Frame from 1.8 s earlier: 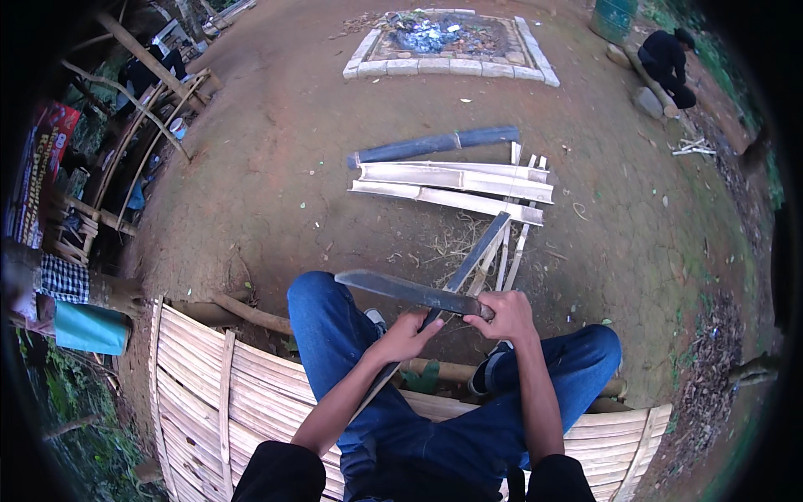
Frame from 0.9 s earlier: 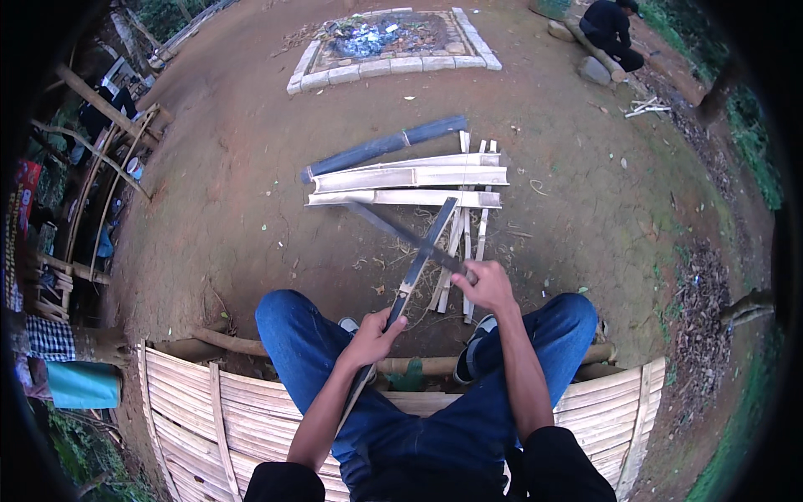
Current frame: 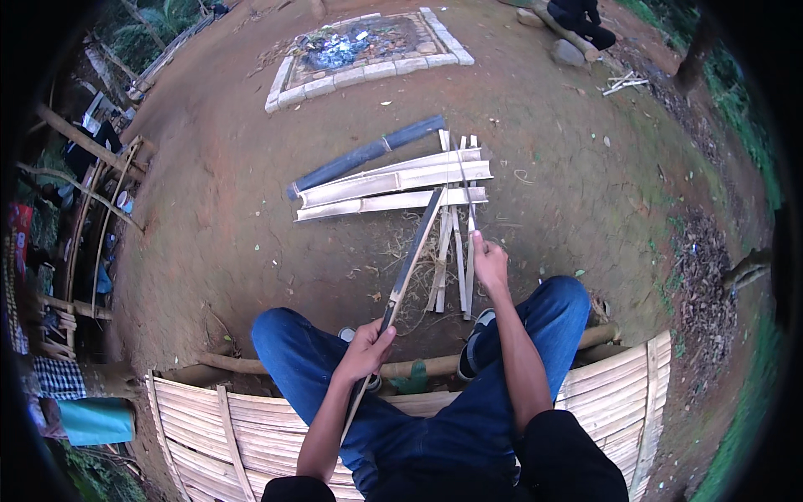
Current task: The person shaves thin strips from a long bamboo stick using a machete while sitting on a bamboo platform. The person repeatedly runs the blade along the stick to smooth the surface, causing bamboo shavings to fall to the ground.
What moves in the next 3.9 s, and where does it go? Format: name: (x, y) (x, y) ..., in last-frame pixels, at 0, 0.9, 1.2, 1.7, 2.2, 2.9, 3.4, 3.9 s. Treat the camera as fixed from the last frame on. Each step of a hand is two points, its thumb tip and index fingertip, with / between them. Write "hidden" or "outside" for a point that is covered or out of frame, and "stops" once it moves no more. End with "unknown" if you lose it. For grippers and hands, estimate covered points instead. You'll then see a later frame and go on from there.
machete: (468, 197) (416, 207) (394, 234) (452, 192) (461, 188) (438, 192) (457, 185) (364, 283)
right hand: (474, 232)/(476, 255) (440, 258)/(455, 265) (436, 275)/(454, 274) (466, 237)/(473, 251) (468, 241)/(464, 263) (454, 244)/(462, 258) (467, 240)/(464, 262) (422, 300)/(437, 288)

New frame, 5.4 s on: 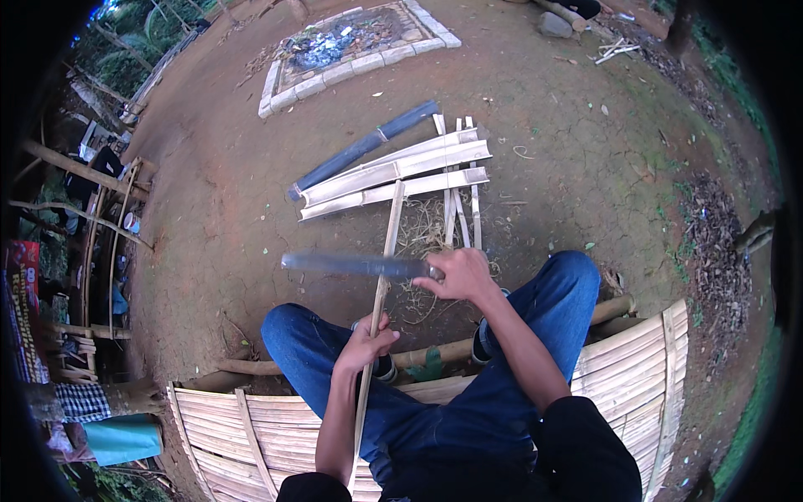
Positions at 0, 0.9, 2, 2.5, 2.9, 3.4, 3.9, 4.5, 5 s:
machete: (361, 266) (389, 223) (370, 264) (370, 266) (390, 218) (420, 195) (391, 232) (483, 188) (337, 306)
long thin bamboo stick: (375, 324) (385, 324) (379, 319) (382, 321) (387, 321) (394, 335) (385, 339) (370, 325) (376, 336)
left hand: (399, 334)/(382, 330) (412, 344)/(387, 336) (406, 339)/(383, 333) (409, 340)/(387, 333) (414, 340)/(392, 332) (421, 343)/(403, 334) (411, 350)/(392, 339) (376, 318)/(378, 336) (375, 315)/(388, 334)
right hand: (416, 283)/(439, 270) (432, 259)/(452, 256) (424, 284)/(443, 271) (425, 285)/(445, 270) (429, 258)/(448, 254) (440, 237)/(455, 249) (432, 256)/(451, 256) (483, 215)/(474, 244) (392, 326)/(410, 309)

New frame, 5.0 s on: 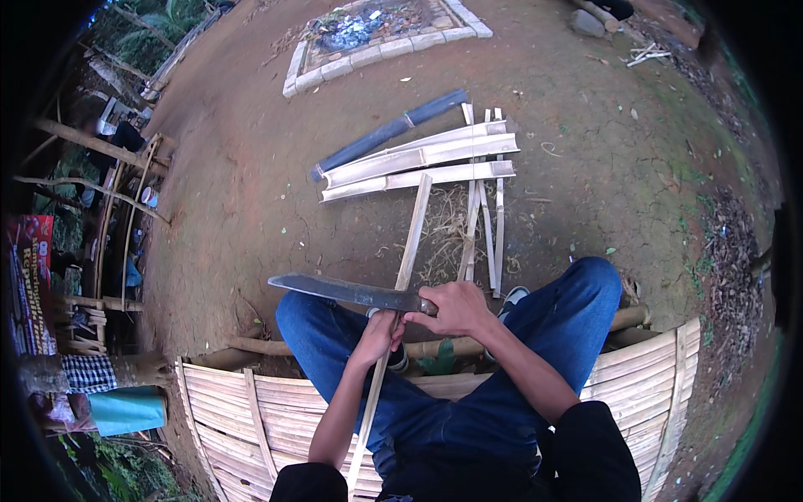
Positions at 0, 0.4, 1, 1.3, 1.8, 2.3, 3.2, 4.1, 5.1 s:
machete: (354, 294) (387, 257) (403, 224) (370, 280) (376, 263) (366, 291) (408, 223) (487, 179) (469, 175)
long thin bamboo stick: (391, 326) (394, 331) (396, 333) (389, 334) (389, 331) (387, 328) (393, 336) (397, 329) (408, 316)
left hand: (393, 305)/(403, 325) (406, 308)/(402, 318) (407, 312)/(405, 326) (391, 302)/(398, 321) (383, 296)/(396, 318) (382, 301)/(394, 325) (394, 311)/(400, 336) (396, 303)/(403, 328) (406, 314)/(405, 336)
right hand: (409, 319)/(428, 302) (426, 290)/(450, 283) (440, 269)/(455, 271) (425, 300)/(447, 291) (426, 292)/(449, 285) (424, 303)/(448, 291) (443, 258)/(461, 257) (486, 225)/(488, 234) (483, 225)/(487, 243)

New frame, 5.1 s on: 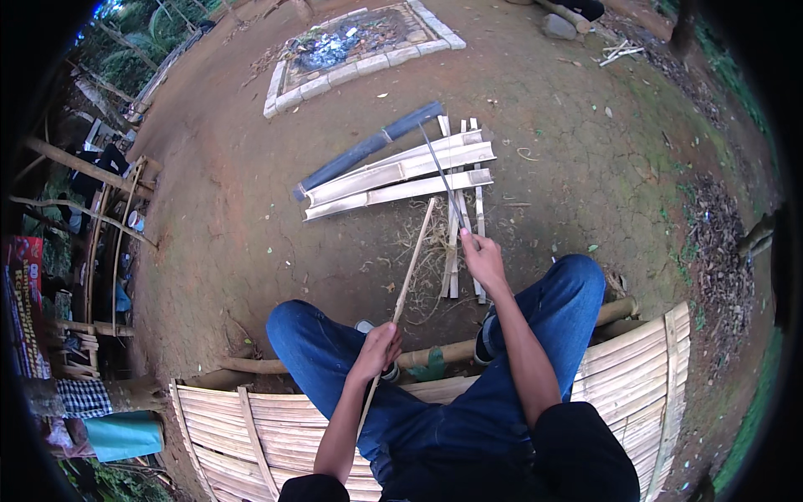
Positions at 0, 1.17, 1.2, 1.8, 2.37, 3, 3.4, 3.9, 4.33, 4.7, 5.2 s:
machete: (445, 184) (417, 202) (417, 202) (374, 275) (475, 182) (364, 309) (378, 263) (379, 263) (463, 155) (414, 175) (430, 161)
long thin bamboo stick: (394, 324) (397, 332) (397, 332) (395, 329) (389, 326) (387, 342) (386, 332) (385, 334) (378, 330) (365, 334) (392, 323)
left hand: (392, 322)/(392, 343) (406, 326)/(400, 348) (407, 324)/(400, 346) (400, 333)/(393, 357) (394, 332)/(388, 356) (393, 334)/(399, 345) (392, 318)/(397, 329) (391, 322)/(397, 334) (379, 329)/(387, 342) (368, 320)/(377, 331) (396, 331)/(399, 338)
right hand: (462, 231)/(467, 249) (446, 244)/(464, 250) (446, 243)/(464, 249) (428, 290)/(446, 279) (479, 231)/(477, 250) (418, 317)/(439, 303) (429, 287)/(452, 271) (432, 285)/(454, 270) (481, 185)/(496, 199) (447, 221)/(459, 229) (425, 215)/(432, 210)

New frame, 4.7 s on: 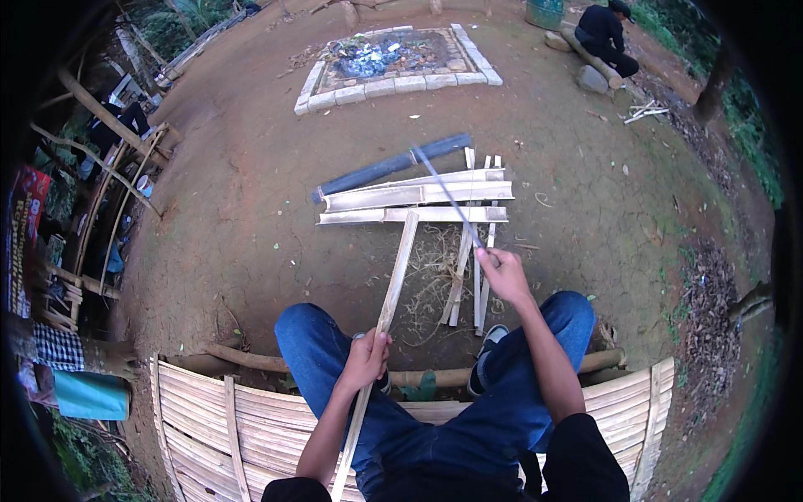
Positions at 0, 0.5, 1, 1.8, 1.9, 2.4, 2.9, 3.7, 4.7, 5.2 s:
machete: (452, 202) (469, 192) (504, 179) (485, 167) (479, 169) (503, 159) (488, 189) (394, 240) (345, 337) (348, 338)
long thin bamboo stick: (378, 345) (406, 339) (421, 347) (427, 344) (427, 345) (425, 348) (376, 329) (406, 339) (376, 315) (370, 316)
left hand: (384, 332)/(389, 344) (410, 347)/(409, 354) (424, 351)/(415, 360) (432, 351)/(420, 355) (431, 350)/(421, 355) (430, 351)/(420, 356) (376, 328)/(389, 340) (382, 415)/(366, 404) (380, 364)/(386, 357) (374, 367)/(379, 358)
right hand: (476, 252)/(482, 261) (456, 242)/(462, 238) (477, 234)/(483, 239) (487, 231)/(496, 238) (488, 231)/(498, 236) (515, 222)/(522, 223) (476, 234)/(485, 248) (458, 277)/(458, 260) (405, 356)/(426, 337) (409, 355)/(432, 336)

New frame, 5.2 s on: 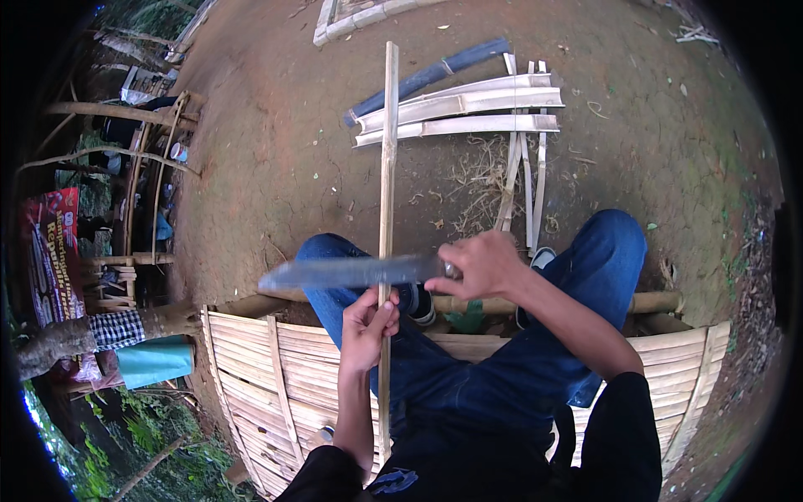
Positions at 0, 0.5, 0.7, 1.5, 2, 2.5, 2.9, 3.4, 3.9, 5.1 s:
machete: (361, 272) (356, 302) (355, 285) (365, 229) (361, 249) (396, 191) (384, 223) (412, 187) (468, 108) (417, 175)
long thin bamboo stick: (385, 245) (388, 247) (390, 248) (391, 252) (394, 261) (415, 260) (416, 239) (415, 202) (443, 222) (438, 226)
left hand: (392, 303)/(397, 292) (394, 304)/(390, 276) (396, 300)/(398, 284) (399, 301)/(395, 270) (401, 297)/(404, 280) (421, 307)/(419, 280) (420, 265)/(423, 242) (413, 230)/(419, 218) (437, 255)/(438, 231) (450, 254)/(439, 250)
right hand: (430, 288)/(459, 265) (426, 305)/(453, 281) (424, 299)/(450, 275) (433, 267)/(463, 254) (432, 272)/(462, 259) (450, 221)/(476, 215) (444, 245)/(473, 227) (460, 221)/(481, 217) (485, 161)/(498, 177) (461, 210)/(484, 205)

